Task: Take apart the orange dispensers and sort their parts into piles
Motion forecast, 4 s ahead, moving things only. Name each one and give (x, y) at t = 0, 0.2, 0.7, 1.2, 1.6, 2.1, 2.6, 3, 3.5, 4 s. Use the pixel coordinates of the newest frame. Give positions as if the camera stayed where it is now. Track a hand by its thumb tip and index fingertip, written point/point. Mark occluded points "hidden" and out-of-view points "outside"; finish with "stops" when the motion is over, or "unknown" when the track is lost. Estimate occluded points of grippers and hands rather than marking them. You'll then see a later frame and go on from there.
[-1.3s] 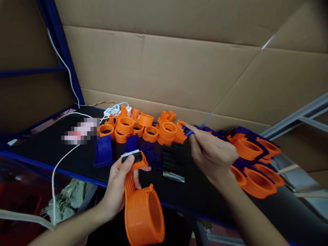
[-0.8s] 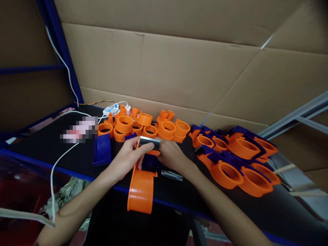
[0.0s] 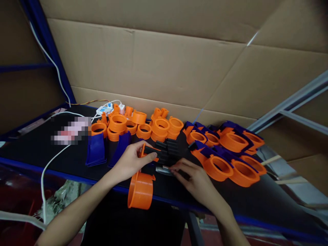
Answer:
orange dispenser body: (141, 184) (142, 185) (141, 185) (142, 190) (142, 184) (144, 169) (132, 105) (128, 109) stops
orange dispenser body: (196, 137) (196, 137) (196, 137) (196, 137) (196, 137) (196, 137) (196, 137) (196, 137) (196, 137) (203, 134)
black plastic blade holder: (151, 151) (151, 151) (151, 151) (154, 157) (164, 162) hidden hidden hidden hidden hidden
left hand: (158, 152)/(156, 152) (158, 152)/(157, 152) (158, 153)/(157, 152) (160, 159)/(158, 157) (152, 146)/(150, 149) (134, 134)/(140, 136) (109, 124)/(108, 111) (125, 128)/(128, 122) (133, 131)/(139, 130) (142, 137)/(148, 138)
right hand: (175, 169)/(171, 170) (175, 170)/(171, 170) (168, 176)/(166, 174) (162, 165)/(160, 153) (169, 164)/(166, 156) (149, 189)/(150, 151) (131, 114)/(135, 99) (124, 113)/(128, 102) unknown

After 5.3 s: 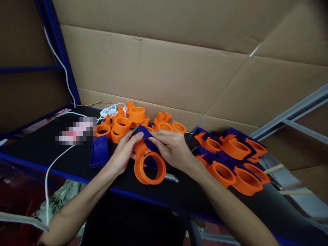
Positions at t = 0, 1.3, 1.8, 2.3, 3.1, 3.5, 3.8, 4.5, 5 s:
orange dispenser body: (149, 163) (108, 156) (114, 147) (140, 159) (128, 171) (129, 173) (131, 175) (142, 179) (156, 198)
small blue side cap: (142, 133) (103, 113) (113, 113) (137, 126) (147, 144) hidden hidden hidden hidden
blue plastic flap: (152, 146) hidden hidden hidden (116, 151) stops
metal cutter blade: hidden hidden hidden (129, 124) (125, 125) (137, 133) (143, 137) (165, 174) (169, 175)
black plastic blade holder: hidden hidden hidden hidden (129, 129) (137, 137) (142, 142) (147, 145) (161, 161)
left hand: (143, 133)/(146, 130) (93, 107)/(122, 114) (105, 108)/(127, 116) (132, 124)/(133, 123) (129, 127)/(129, 132) (141, 139)/(137, 140) (147, 144)/(146, 142) (151, 146)/(149, 144) (167, 162)/(163, 158)
right hand: (151, 138)/(145, 137) (119, 125)/(116, 124) (136, 120)/(129, 116) (136, 131)/(137, 122) (151, 140)/(151, 139) (147, 149)/(145, 147) (154, 139)/(148, 138) (177, 177)/(171, 177) (170, 169)/(167, 158)

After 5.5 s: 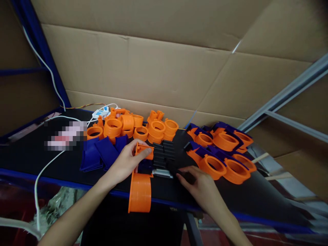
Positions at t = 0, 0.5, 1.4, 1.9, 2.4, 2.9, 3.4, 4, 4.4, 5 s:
orange dispenser body: (140, 187) (143, 187) (181, 134) stops
orange dispenser body: (225, 140) (225, 140) (225, 140) (225, 140) (221, 137) (171, 158) (155, 179) (147, 190) (132, 191) (146, 175)
small blue side cap: hidden hidden hidden hidden (214, 124) (161, 136) (148, 145) (115, 147) (124, 143) (140, 137)
blue plastic flap: hidden hidden hidden hidden hidden hidden (158, 158) (144, 140) (101, 147) (101, 147)
black plastic blade holder: (174, 171) (171, 163) (173, 164) (173, 164) (173, 164) hidden hidden hidden hidden hidden
left hand: (151, 148)/(149, 147) (150, 146)/(149, 148) (150, 149)/(157, 147) (155, 154)/(162, 153) (156, 156)/(163, 157) (152, 149)/(153, 137) (149, 145)/(149, 144) (116, 143)/(129, 133) (112, 131)/(136, 131) (134, 134)/(139, 143)
right hand: (178, 172)/(178, 171) (179, 169)/(175, 158) (183, 134)/(182, 126) (195, 126)/(196, 122) (209, 129)/(219, 125) (166, 161)/(172, 132) (163, 156)/(154, 145) (144, 126)/(142, 125) (125, 121)/(120, 121) (143, 144)/(134, 134)

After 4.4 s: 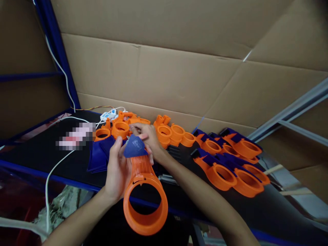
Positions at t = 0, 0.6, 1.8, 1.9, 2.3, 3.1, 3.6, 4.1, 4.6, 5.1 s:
orange dispenser body: (145, 197) (159, 181) (149, 182) (147, 180) (148, 183) (156, 193) (159, 189) (166, 183) (205, 132) (189, 129)
small blue side cap: (135, 147) (150, 142) hidden hidden hidden hidden hidden hidden hidden hidden
metal cutter blade: hidden (139, 139) (161, 149) (167, 160) (166, 176) (166, 178) hidden hidden hidden hidden
black plastic blade holder: hidden (144, 142) (146, 150) (142, 146) (145, 149) (160, 162) (170, 152) (173, 152) hidden hidden
left hand: (124, 135)/(146, 136) (144, 139)/(148, 147) (153, 151)/(152, 147) (150, 147)/(149, 146) (152, 148)/(151, 147) (164, 163)/(161, 158) (160, 153)/(158, 154) (154, 149)/(157, 150) (154, 149)/(158, 144) (159, 154)/(165, 155)
right hand: (134, 125)/(129, 124) (153, 149)/(144, 139) (169, 155)/(166, 154) (175, 162)/(173, 163) (175, 176)/(172, 177) (171, 174)/(166, 158) (172, 155)/(169, 149) (173, 188)/(167, 159) (198, 137)/(200, 123) (205, 142)/(207, 133)

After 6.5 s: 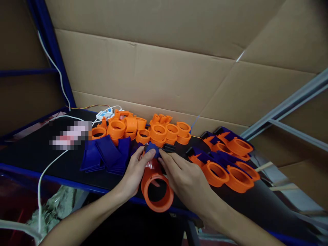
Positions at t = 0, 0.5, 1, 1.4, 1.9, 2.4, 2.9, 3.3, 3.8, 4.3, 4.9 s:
orange dispenser body: (156, 187) (145, 217) (134, 196) (151, 177) (134, 174) (142, 179) (144, 180) (145, 182) (158, 202) (152, 188) (196, 169)
small blue side cap: (152, 150) (145, 176) (130, 148) (146, 143) (169, 126) hidden hidden hidden hidden hidden hidden
blue plastic flap: (162, 166) (138, 144) (113, 153) stops
metal cutter blade: hidden hidden hidden hidden (124, 134) (141, 144) (170, 161) (162, 175) hidden hidden hidden
black plastic blade holder: hidden hidden hidden hidden (129, 138) (142, 149) (147, 150) (148, 151) (161, 166) (171, 146) hidden
left hand: (153, 149)/(154, 149) (145, 167)/(169, 171) (130, 139)/(156, 143) (138, 136)/(143, 136) (132, 132)/(132, 142) (149, 146)/(148, 145) (154, 153)/(153, 148) (155, 154)/(154, 149) (168, 168)/(164, 163) (154, 150)/(153, 152) (150, 149)/(150, 142)
right hand: (165, 162)/(158, 150) (139, 131)/(135, 123) (132, 126)/(127, 123) (145, 149)/(142, 132) (166, 129)/(157, 121) (153, 142)/(147, 140) (174, 163)/(171, 164) (174, 176)/(169, 177) (170, 171)/(165, 162) (168, 146)/(166, 142) (189, 170)/(185, 151)

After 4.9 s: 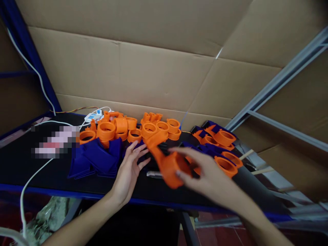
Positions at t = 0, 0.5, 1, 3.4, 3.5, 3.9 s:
orange dispenser body: (172, 164) (184, 137) stops
orange dispenser body: (199, 164) (199, 164) (203, 162) (120, 192) (121, 191) (140, 176)
small blue side cap: (190, 149) (190, 149) (190, 147) (105, 143) (104, 144) (132, 140)
left hand: (139, 148)/(140, 141) (143, 152)/(145, 143) (149, 156)/(154, 152) (114, 141)/(128, 133) (111, 140)/(126, 132) (126, 138)/(130, 137)
right hand: (178, 165)/(173, 146) (185, 133)/(184, 129) (194, 144)/(190, 142) unknown

